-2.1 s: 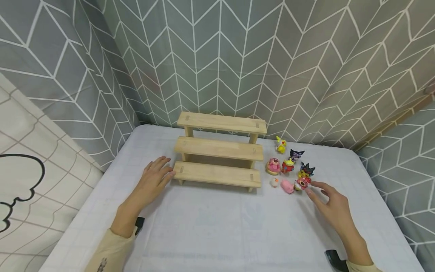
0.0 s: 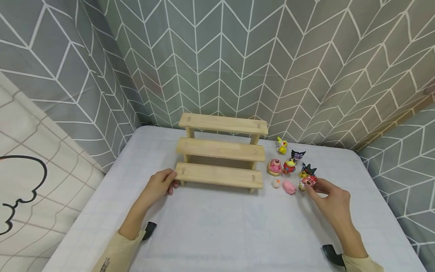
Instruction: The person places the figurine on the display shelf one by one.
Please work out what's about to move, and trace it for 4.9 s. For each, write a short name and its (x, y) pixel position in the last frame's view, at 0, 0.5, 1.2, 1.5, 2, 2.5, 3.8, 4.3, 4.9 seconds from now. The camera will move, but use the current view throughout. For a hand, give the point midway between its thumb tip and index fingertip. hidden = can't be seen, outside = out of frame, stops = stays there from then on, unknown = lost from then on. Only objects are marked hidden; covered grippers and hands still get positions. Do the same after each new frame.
pink bear figurine with red hat: (308, 182) (305, 176) (293, 163) (286, 156) (274, 146) (256, 135) (205, 114) (197, 113) (195, 112)
right hand: (311, 185) (307, 180) (295, 167) (287, 161) (275, 149) (255, 137) (202, 114) (194, 112) (195, 105)

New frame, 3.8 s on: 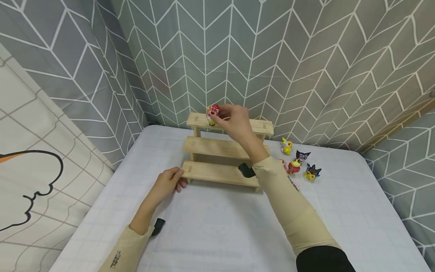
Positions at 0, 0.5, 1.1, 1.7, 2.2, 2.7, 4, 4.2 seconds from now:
pink bear figurine with red hat: (213, 114) (205, 113) stops
right hand: (210, 113) (202, 111) (203, 105) (219, 112) (236, 128) (267, 148) (329, 158) (325, 161)

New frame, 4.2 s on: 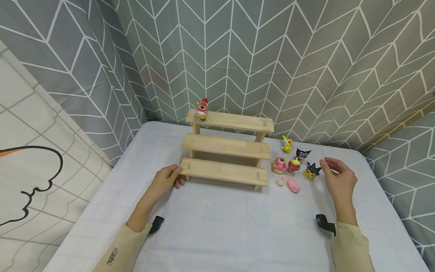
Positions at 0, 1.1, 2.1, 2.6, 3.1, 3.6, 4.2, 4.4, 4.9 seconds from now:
yellow Pikachu figurine with dark hood: (312, 171) (312, 170) (312, 169) (315, 166) (318, 162) (313, 157) (302, 146) (298, 144) (286, 135)
right hand: (325, 159) (311, 172) (312, 172) (316, 169) (318, 165) (312, 161) (299, 149) (297, 146) (284, 138)

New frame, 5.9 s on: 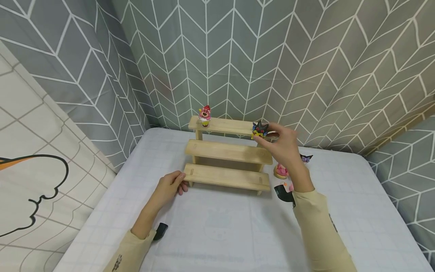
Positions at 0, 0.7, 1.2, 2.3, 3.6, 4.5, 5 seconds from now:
yellow Pikachu figurine with dark hood: (260, 130) (245, 124) (237, 122) (233, 120) stops
right hand: (256, 133) (242, 127) (234, 124) (233, 122) (260, 145) (308, 150) (322, 157)

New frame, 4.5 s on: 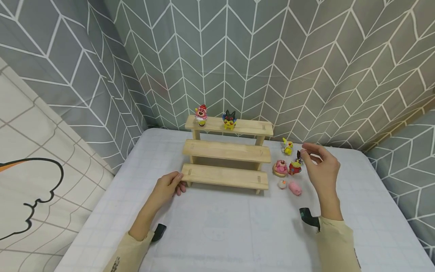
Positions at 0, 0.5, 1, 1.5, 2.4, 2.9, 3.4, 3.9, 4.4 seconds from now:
black and purple Kuromi figurine: (300, 156) (300, 156) (300, 156) (300, 156) (303, 157) (304, 157) (307, 157) (313, 153) (308, 149)
right hand: (306, 148) (321, 154) (317, 157) (310, 159) (308, 159) (307, 159) (311, 160) (317, 155) (313, 151)

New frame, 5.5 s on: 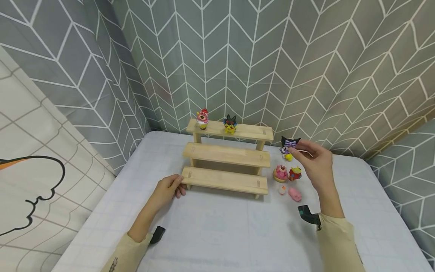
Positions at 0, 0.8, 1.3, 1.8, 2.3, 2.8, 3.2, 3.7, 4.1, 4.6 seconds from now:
black and purple Kuromi figurine: (290, 145) (274, 134) (265, 130) (262, 127) stops
right hand: (294, 146) (277, 135) (268, 130) (266, 127) (265, 127) (269, 131) (274, 140) (287, 150) (302, 161) (308, 169)

